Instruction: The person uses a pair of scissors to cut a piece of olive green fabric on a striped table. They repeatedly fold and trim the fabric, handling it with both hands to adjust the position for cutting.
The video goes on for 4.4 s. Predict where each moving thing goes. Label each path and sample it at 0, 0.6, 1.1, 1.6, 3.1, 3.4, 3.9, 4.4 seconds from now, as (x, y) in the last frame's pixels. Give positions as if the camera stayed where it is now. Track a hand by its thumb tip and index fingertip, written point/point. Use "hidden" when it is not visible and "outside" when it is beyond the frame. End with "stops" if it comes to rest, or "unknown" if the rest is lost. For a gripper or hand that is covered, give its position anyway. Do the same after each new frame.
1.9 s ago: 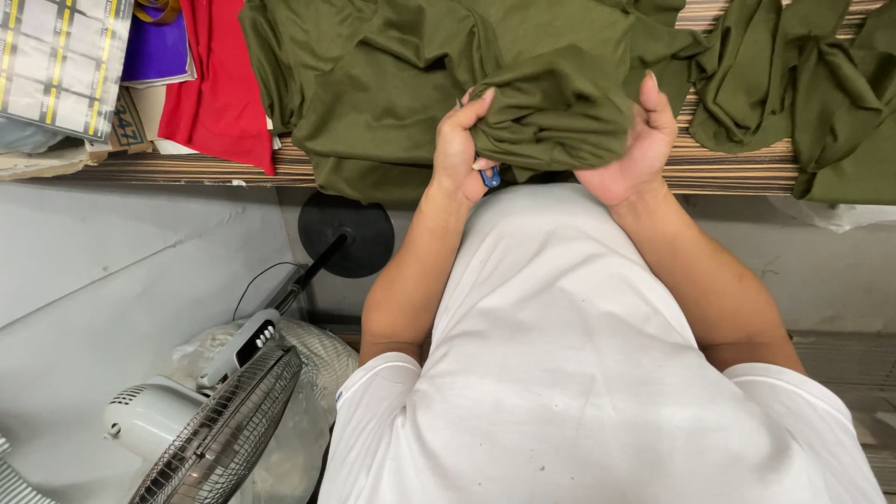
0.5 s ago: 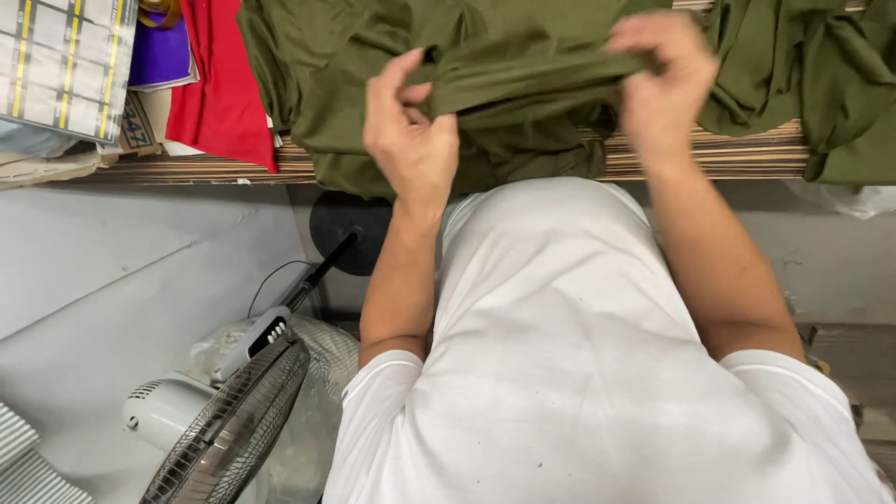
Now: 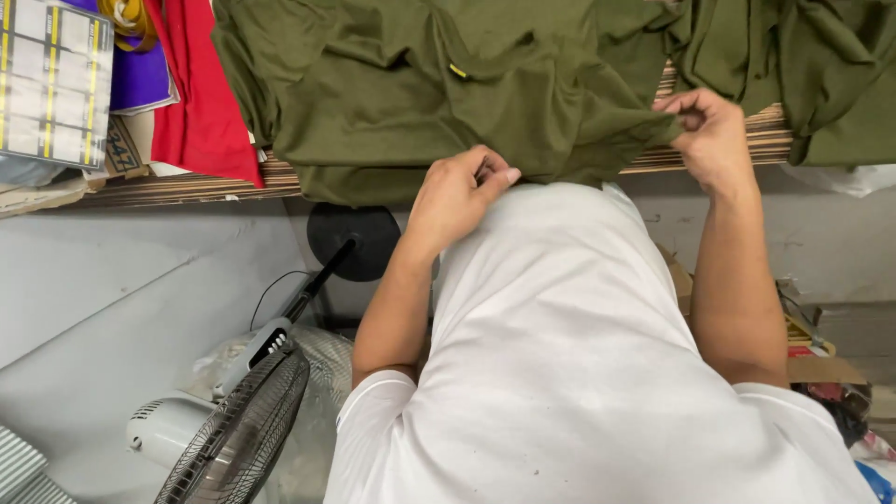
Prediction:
olive green shirt: (525, 105) (508, 92) (612, 203) (616, 132) (620, 101) (626, 99) (620, 90) (617, 90)
blue-handled thread snips: hidden (541, 142) hidden hidden (717, 110) (717, 108) (709, 106) (706, 103)
left hand: (516, 174)/(504, 180) (544, 151)/(526, 148) (535, 179)/(545, 172) (525, 77)/(510, 85) (709, 139)/(712, 77) (710, 137)/(709, 74) (707, 132)/(702, 73) (706, 126)/(700, 68)
right hand: (675, 138)/(669, 111) (572, 74)/(572, 69) (704, 149)/(697, 140) (692, 84)/(689, 90) (718, 87)/(695, 88) (721, 81)/(699, 84) (708, 85)/(688, 88) (695, 96)/(674, 103)

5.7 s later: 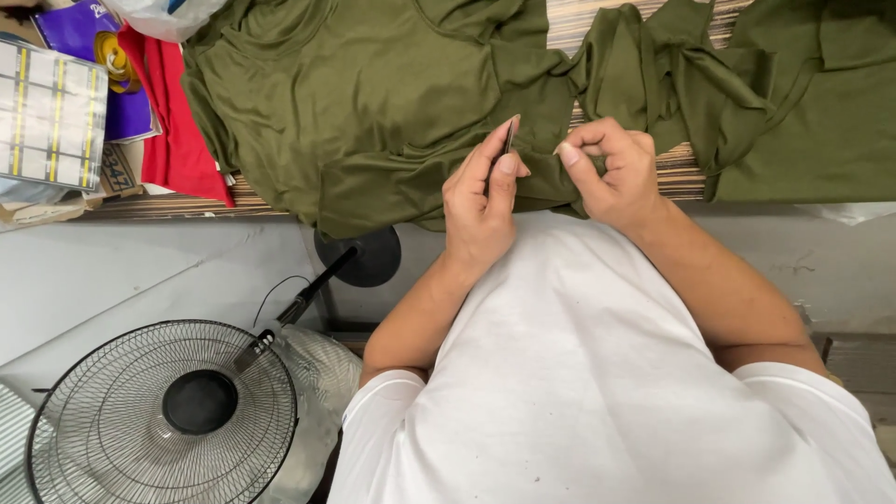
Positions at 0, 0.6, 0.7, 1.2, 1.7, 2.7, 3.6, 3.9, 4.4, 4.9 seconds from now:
olive green shirt: (539, 168) (539, 189) (544, 189) (538, 183) (537, 190) (545, 117) (503, 119) (509, 114) (495, 175) (463, 201)
blue-handled thread snips: (508, 140) (526, 151) (523, 155) (508, 155) (510, 145) (495, 154) (431, 145) (440, 112) (454, 150) (427, 137)
left hand: (504, 157)/(508, 119) (546, 153)/(557, 128) (543, 154)/(543, 147) (531, 142)/(563, 106) (546, 147)/(561, 129) (523, 157)/(537, 160) (467, 151)/(480, 147) (479, 121)/(491, 112) (478, 154)/(488, 159) (458, 150)/(472, 149)
right hand: (566, 145)/(563, 146) (565, 146)/(563, 150) (566, 146)/(564, 150) (565, 152)/(566, 155) (565, 151)/(561, 166) (539, 165)/(548, 165) (484, 186)/(492, 182) (488, 174)/(498, 182) (497, 191)/(491, 185) (471, 191)/(465, 185)

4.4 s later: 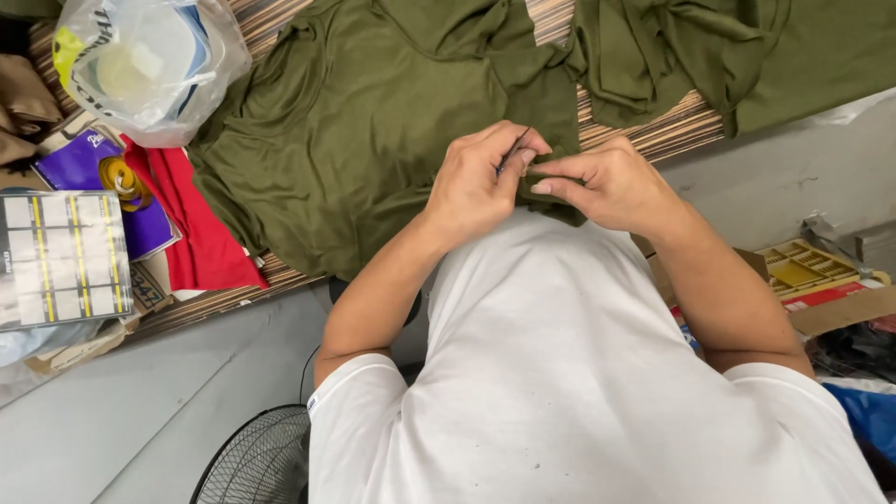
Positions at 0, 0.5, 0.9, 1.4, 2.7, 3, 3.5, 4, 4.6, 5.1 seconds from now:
olive green shirt: (549, 165) (525, 200) (514, 206) (522, 129) (496, 178) (500, 200) (516, 219) (493, 182) (514, 163) (510, 179)
blue-handled thread snips: (508, 153) (477, 149) (468, 151) hidden (430, 169) (445, 166) (467, 186) (467, 197) (462, 186) (448, 176)
left hand: (533, 149)/(546, 151) (511, 152)/(525, 146) (504, 149)/(517, 148) (526, 177)/(546, 170) (466, 161)/(467, 147) (479, 161)/(482, 148) (502, 201)/(500, 176) (467, 210)/(469, 207) (480, 177)/(496, 196) (464, 161)/(475, 178)
right hand: (549, 182)/(541, 178) (527, 188)/(519, 184) (518, 191)/(522, 177) (523, 169)/(523, 161) (508, 192)/(515, 189) (523, 194)/(530, 196) (521, 204)/(526, 200) (513, 188)/(516, 185) (518, 193)/(528, 195) (530, 190)/(537, 188)

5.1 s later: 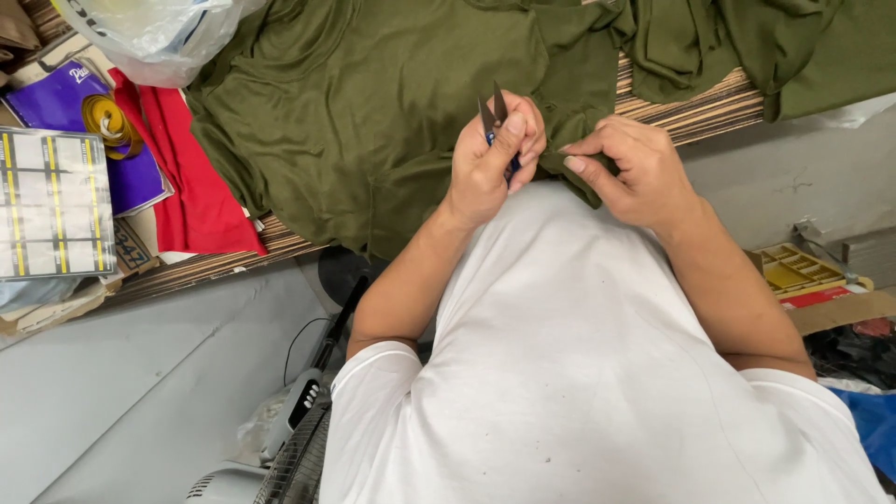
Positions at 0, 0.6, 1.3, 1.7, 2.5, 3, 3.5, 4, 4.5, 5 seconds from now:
olive green shirt: (557, 140) (557, 154) (723, 185) (590, 108) (600, 87) (582, 90) (615, 92) (619, 88) (618, 87) (597, 105)
blue-handled thread snips: (496, 129) (501, 118) (632, 175) (535, 131) (521, 96) (513, 94) (587, 123) (584, 124) (583, 125) (538, 95)
left hand: (518, 111)/(524, 134) (534, 104)/(538, 113) (594, 145)/(629, 126) (554, 120)/(565, 119) (527, 55)/(539, 77) (540, 51)/(552, 65) (586, 127)/(594, 119) (573, 129)/(587, 120) (596, 115)/(578, 113) (539, 48)/(556, 77)
right hand: (573, 155)/(579, 154) (588, 142)/(593, 139) (686, 131)/(702, 114) (646, 102)/(656, 102) (655, 57)/(661, 65) (609, 98)/(617, 97) (655, 64)/(677, 73) (665, 63)/(638, 68) (647, 73)/(664, 71) (616, 76)/(623, 83)

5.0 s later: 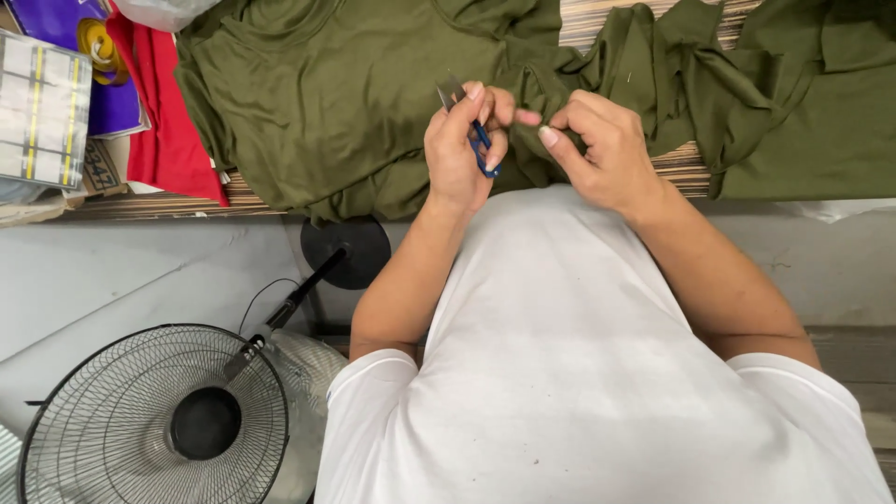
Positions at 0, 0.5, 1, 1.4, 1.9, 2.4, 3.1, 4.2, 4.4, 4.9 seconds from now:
olive green shirt: (525, 151) (533, 140) (527, 138) (522, 170) (533, 151) (542, 142) (556, 127) (542, 141) (540, 141) (548, 106)
blue-handled thread snips: (470, 129) (439, 124) (422, 129) (478, 136) (466, 126) (430, 109) (500, 127) (444, 129) (441, 130) (515, 167)
left hand: (477, 86)/(491, 117) (439, 88)/(447, 122) (427, 97)/(431, 125) (498, 105)/(504, 131) (463, 89)/(469, 119) (455, 85)/(456, 117) (539, 124)/(519, 126) (486, 127)/(447, 143) (481, 131)/(447, 145) (527, 159)/(512, 168)
right hand: (548, 129)/(558, 136) (602, 136)/(589, 125) (630, 140)/(600, 123) (530, 151)/(540, 146) (563, 145)/(566, 141) (602, 134)/(616, 150) (576, 141)/(613, 118) (615, 126)/(626, 131) (610, 127)/(629, 133) (543, 152)/(539, 138)

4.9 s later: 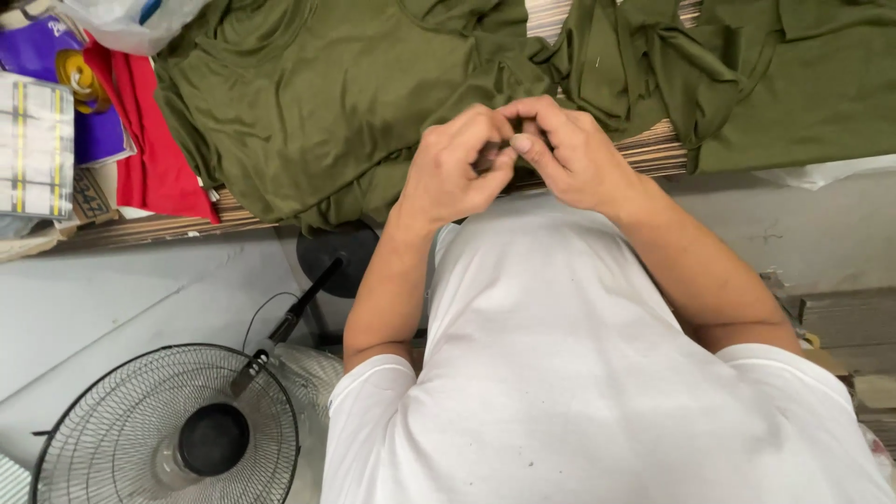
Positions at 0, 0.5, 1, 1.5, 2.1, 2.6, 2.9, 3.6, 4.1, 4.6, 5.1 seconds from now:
olive green shirt: (515, 91) (501, 126) (503, 125) (490, 146) (469, 115) (502, 125) (489, 107) (488, 123) (481, 124) (465, 119) (469, 106)
blue-handled thread snips: (489, 154) (432, 135) (494, 177) (403, 167) (410, 119) (402, 101) (397, 90) (421, 85) (418, 74) (377, 76) (340, 75)
left hand: (500, 144)/(486, 155) (459, 112)/(482, 135) (478, 168)/(482, 158) (408, 159)/(384, 158) (416, 84)/(407, 115) (470, 85)/(467, 123) (416, 66)/(421, 98) (441, 67)/(447, 99) (435, 56)/(444, 87) (382, 46)/(388, 73) (334, 36)/(339, 68)
right hand: (516, 137)/(511, 125) (511, 168)/(520, 170) (528, 165)/(545, 169) (540, 142)/(552, 157) (520, 106)/(517, 87) (541, 102)/(558, 107) (540, 108)/(551, 113) (526, 129)/(535, 129) (494, 141)/(497, 128) (515, 126)/(509, 119) (589, 107)/(571, 92)

